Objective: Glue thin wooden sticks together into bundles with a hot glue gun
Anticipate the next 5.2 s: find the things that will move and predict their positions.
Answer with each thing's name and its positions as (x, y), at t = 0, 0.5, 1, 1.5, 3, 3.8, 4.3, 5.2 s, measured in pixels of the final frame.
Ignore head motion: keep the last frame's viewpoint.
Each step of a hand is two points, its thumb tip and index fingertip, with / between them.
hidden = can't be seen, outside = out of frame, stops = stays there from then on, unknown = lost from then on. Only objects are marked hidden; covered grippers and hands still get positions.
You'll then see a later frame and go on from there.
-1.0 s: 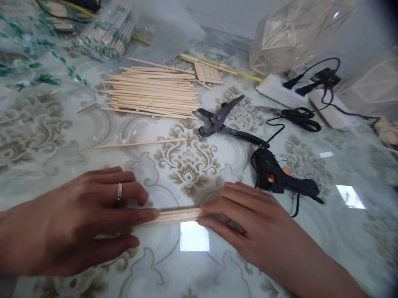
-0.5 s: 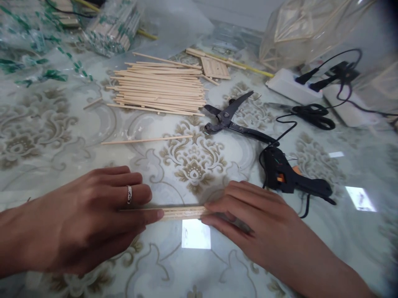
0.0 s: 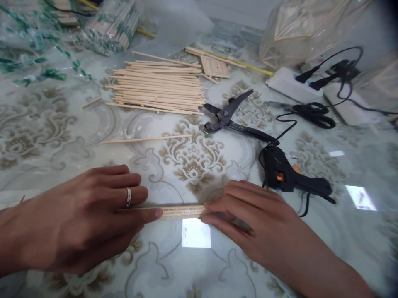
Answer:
left hand: (133, 215)/(159, 220) (133, 216)/(157, 221) (134, 214)/(157, 219) (135, 213)/(154, 218) (133, 201)/(153, 216) (136, 202)/(152, 216) (131, 201)/(157, 214) (133, 204)/(156, 215)
right hand: (201, 211)/(210, 220) (202, 210)/(211, 219) (201, 208)/(210, 219) (201, 207)/(210, 218) (203, 209)/(212, 218) (202, 210)/(212, 218) (204, 207)/(213, 218) (204, 203)/(210, 216)

